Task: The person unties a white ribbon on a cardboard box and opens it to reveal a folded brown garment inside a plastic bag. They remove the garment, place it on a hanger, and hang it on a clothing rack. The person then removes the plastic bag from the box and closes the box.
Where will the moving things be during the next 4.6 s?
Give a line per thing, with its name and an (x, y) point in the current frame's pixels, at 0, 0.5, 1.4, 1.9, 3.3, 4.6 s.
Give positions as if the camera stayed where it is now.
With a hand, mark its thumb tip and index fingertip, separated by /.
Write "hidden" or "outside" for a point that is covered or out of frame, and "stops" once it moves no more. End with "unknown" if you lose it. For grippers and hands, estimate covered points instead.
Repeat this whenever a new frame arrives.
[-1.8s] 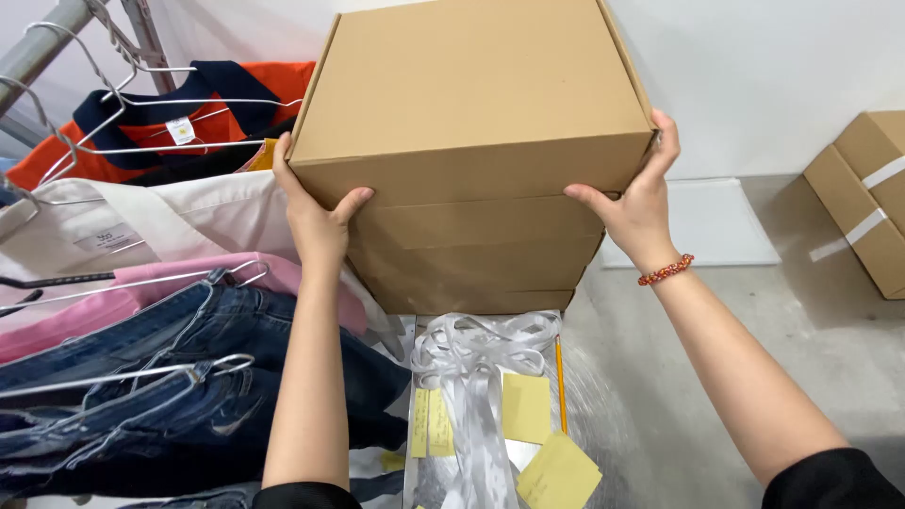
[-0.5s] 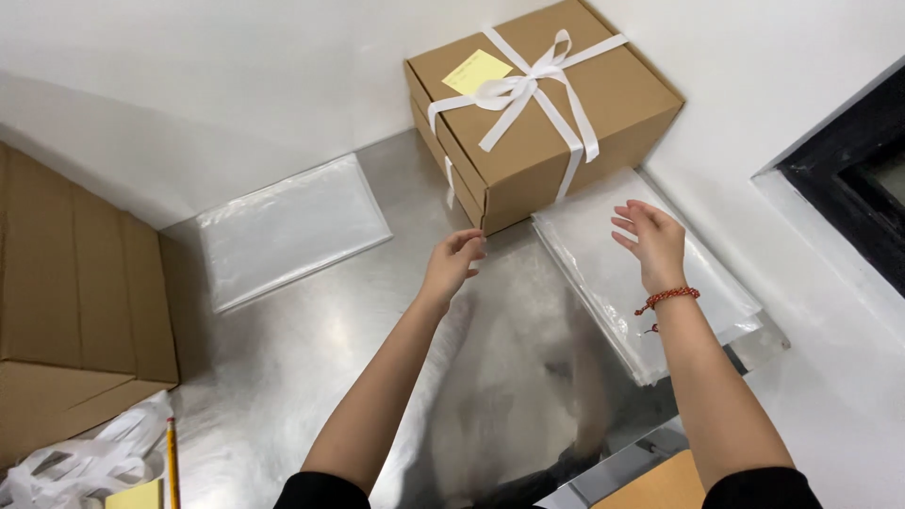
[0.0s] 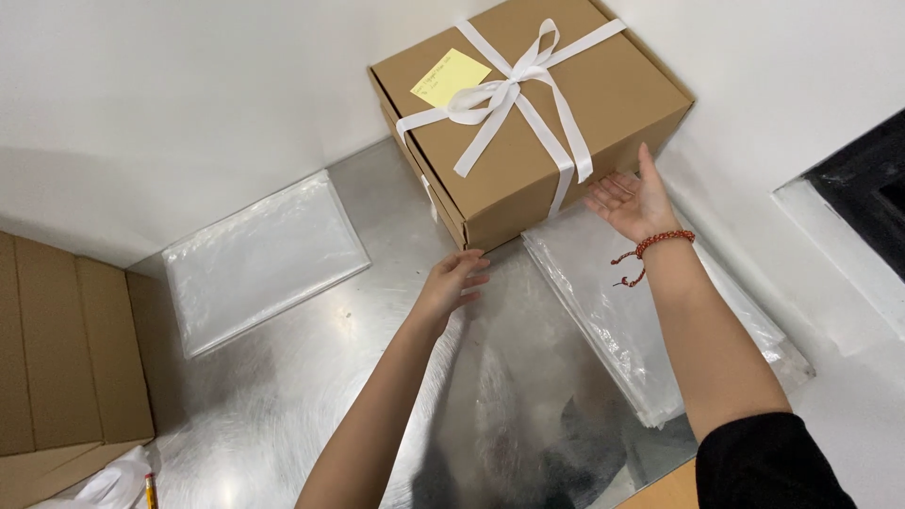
brown cardboard box: (532, 106) (542, 102) (422, 295) (384, 422) (379, 490) (379, 490)
yellow sticky note: (450, 79) (450, 79) (450, 79) (450, 79) (338, 388) outside
left hand: (475, 258)/(479, 254) (455, 261)/(457, 254) (227, 484)/(243, 445) outside outside outside
right hand: (642, 141)/(611, 175) (614, 118)/(614, 169) (453, 443)/(472, 410) (511, 486)/(530, 454) (335, 417)/(356, 404) outside

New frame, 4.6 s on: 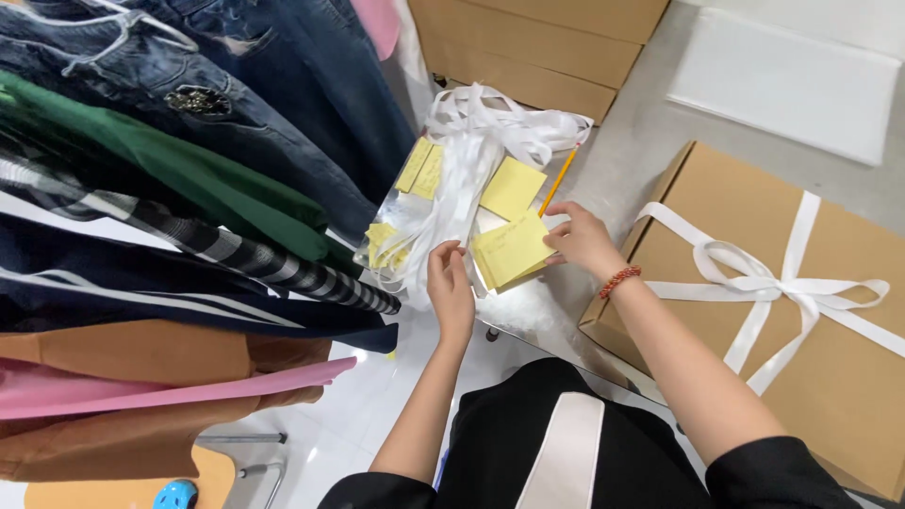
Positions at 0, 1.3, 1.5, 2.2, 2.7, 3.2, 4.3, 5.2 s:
white ribbon: (782, 288) (787, 289) (782, 290) (787, 294) (805, 293) (771, 287) (778, 287) (765, 274)
left hand: (453, 254)/(456, 244) (700, 303)/(692, 286) (689, 283)/(675, 281) (533, 164)/(535, 173) (653, 225)/(654, 211) (700, 307)/(696, 296) (781, 286)/(784, 284) (714, 289)/(709, 256)
right hand: (549, 240)/(549, 211) (781, 302)/(791, 310) (801, 307)/(801, 314) outside (860, 346)/(892, 337) (715, 320)/(716, 313) (722, 317)/(716, 306) (789, 273)/(800, 272)

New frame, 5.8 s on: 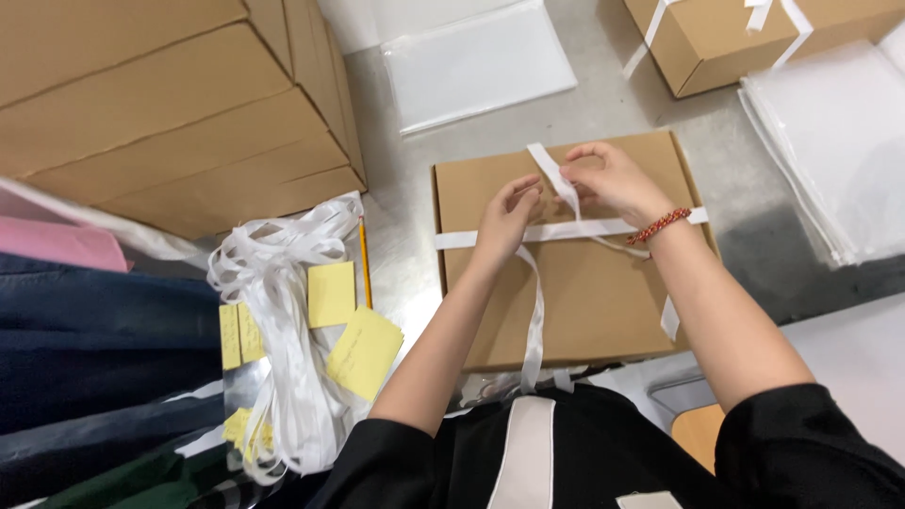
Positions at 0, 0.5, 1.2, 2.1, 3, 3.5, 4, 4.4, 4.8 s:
brown cardboard box: (573, 252) (573, 252) (573, 252) (573, 252) (575, 248) (633, 255) (680, 302) (759, 280) (824, 226)
white ribbon: (568, 219) (576, 213) (556, 111) (534, 232) (577, 227) (573, 203) (691, 105) (544, 189) (540, 239)
left hand: (536, 191)/(537, 173) (520, 123)/(532, 121) (415, 105)/(421, 96) (493, 247)/(501, 233) (628, 289)/(631, 279) (732, 156)/(716, 136) (714, 110)/(683, 113) (515, 97)/(505, 113) (515, 141)/(519, 144)
right hand: (556, 173)/(563, 157) (566, 157)/(554, 173) (704, 103)/(679, 110) (662, 244)/(689, 208) (709, 287)/(700, 280) (812, 316)/(799, 276) (897, 350)/(856, 297) outside outside

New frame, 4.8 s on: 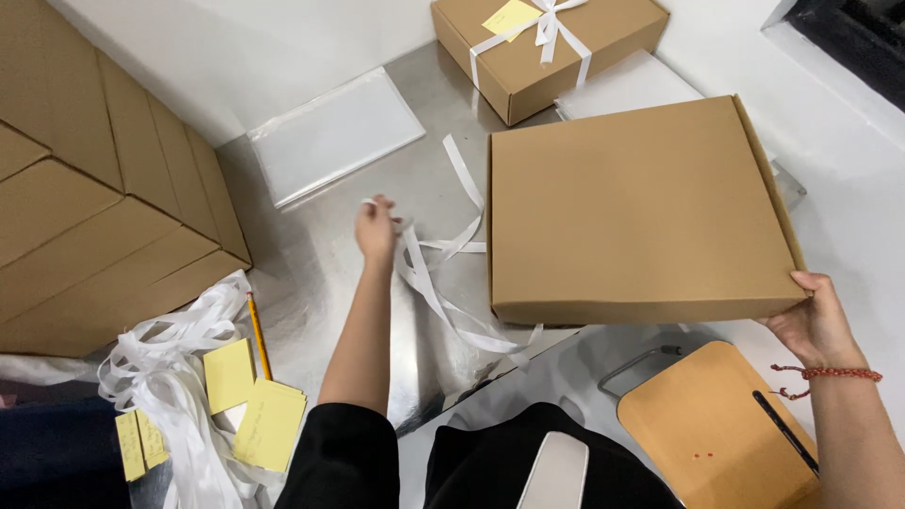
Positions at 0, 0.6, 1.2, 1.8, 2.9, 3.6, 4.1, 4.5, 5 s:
brown cardboard box: (639, 212) (599, 214) (513, 217) (514, 238) stops
white ribbon: (431, 276) (487, 344) (544, 432) (751, 334) (706, 339) (747, 342) (680, 330) (686, 311) (689, 305)
left hand: (378, 196)/(386, 197) (494, 343)/(486, 340) (600, 408)/(582, 400) (761, 348)/(722, 370) (735, 306)/(732, 317) (722, 383)/(728, 398) (722, 287)/(753, 295) (708, 234)/(751, 241) (730, 262)/(707, 202)
right hand: (794, 275)/(770, 255) (735, 280)/(715, 263) (630, 280)/(622, 276) (831, 347)/(716, 336) (743, 344)/(725, 279) (831, 311)/(775, 271) (675, 354)/(642, 334) (650, 346)/(630, 352) (651, 348)/(672, 322)

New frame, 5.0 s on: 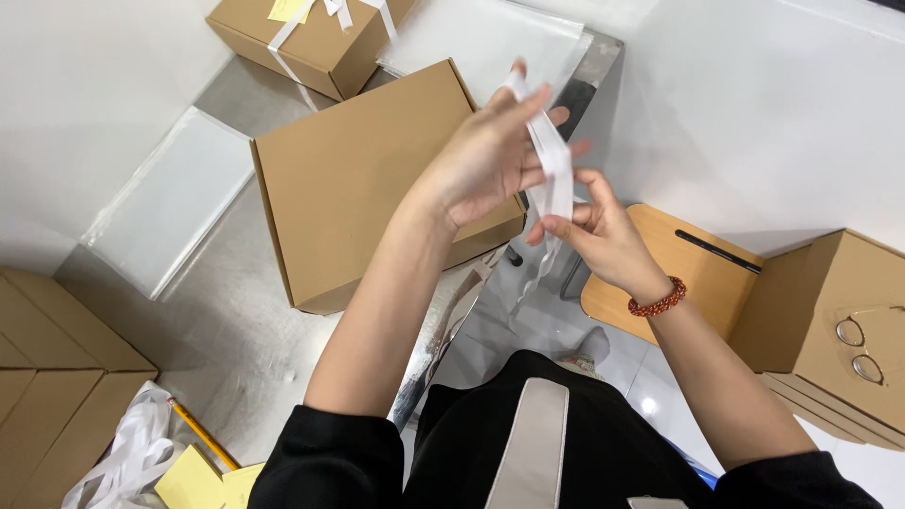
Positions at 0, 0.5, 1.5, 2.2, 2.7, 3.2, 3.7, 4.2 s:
white ribbon: (549, 158) (508, 156) (626, 180) (658, 136) (648, 171) (578, 178) (576, 137) (532, 187)
left hand: (543, 91)/(520, 62) (440, 37)/(475, 39) (498, 141)/(561, 150) (657, 195)/(665, 160) (672, 240)/(693, 261) (658, 68)/(696, 85) outside (425, 95)/(454, 82)
right hand: (544, 217)/(552, 186) (544, 241)/(539, 265) (653, 146)/(613, 146) (676, 92)/(657, 52) (677, 68)/(674, 39) (563, 183)/(535, 210) (552, 202)/(528, 211) (579, 236)/(559, 229)

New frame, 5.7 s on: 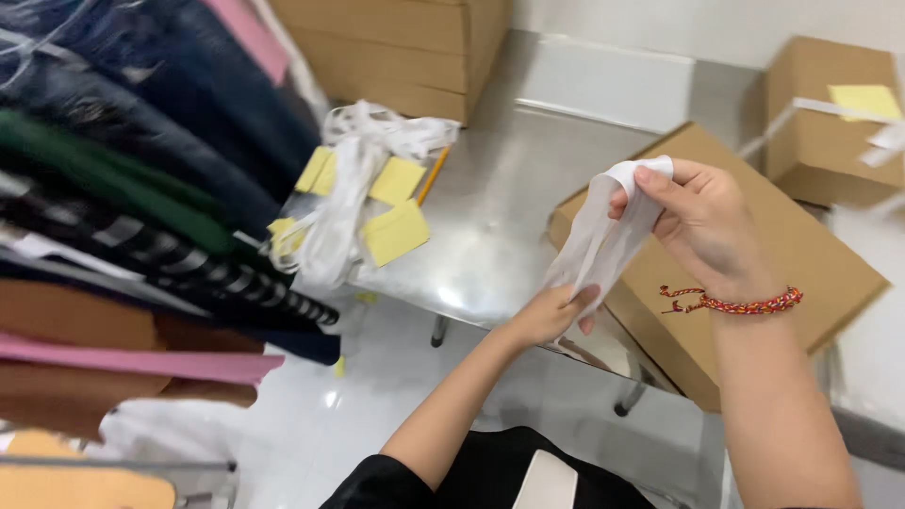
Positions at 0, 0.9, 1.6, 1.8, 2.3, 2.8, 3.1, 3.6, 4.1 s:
brown cardboard box: (721, 262) (721, 262) (721, 262) (721, 262) (721, 262) (721, 262) (706, 250) (746, 214) (792, 174)
white ribbon: (605, 238) (343, 209) (351, 192) stops
left hand: (595, 285)/(584, 331) (319, 253)/(317, 239) (384, 241)/(386, 227) (446, 255)/(450, 246) (576, 284)/(572, 284) (579, 302)/(584, 309) (572, 320)/(572, 318) (624, 281)/(626, 279) (638, 259)/(639, 260)
right hand: (639, 174)/(621, 189) (354, 151)/(364, 156) (405, 178)/(419, 167) (472, 192)/(480, 184) (637, 322)/(624, 335) (643, 330)/(628, 345) (644, 349)/(632, 355) (831, 289)/(807, 289) (772, 176)/(821, 172)

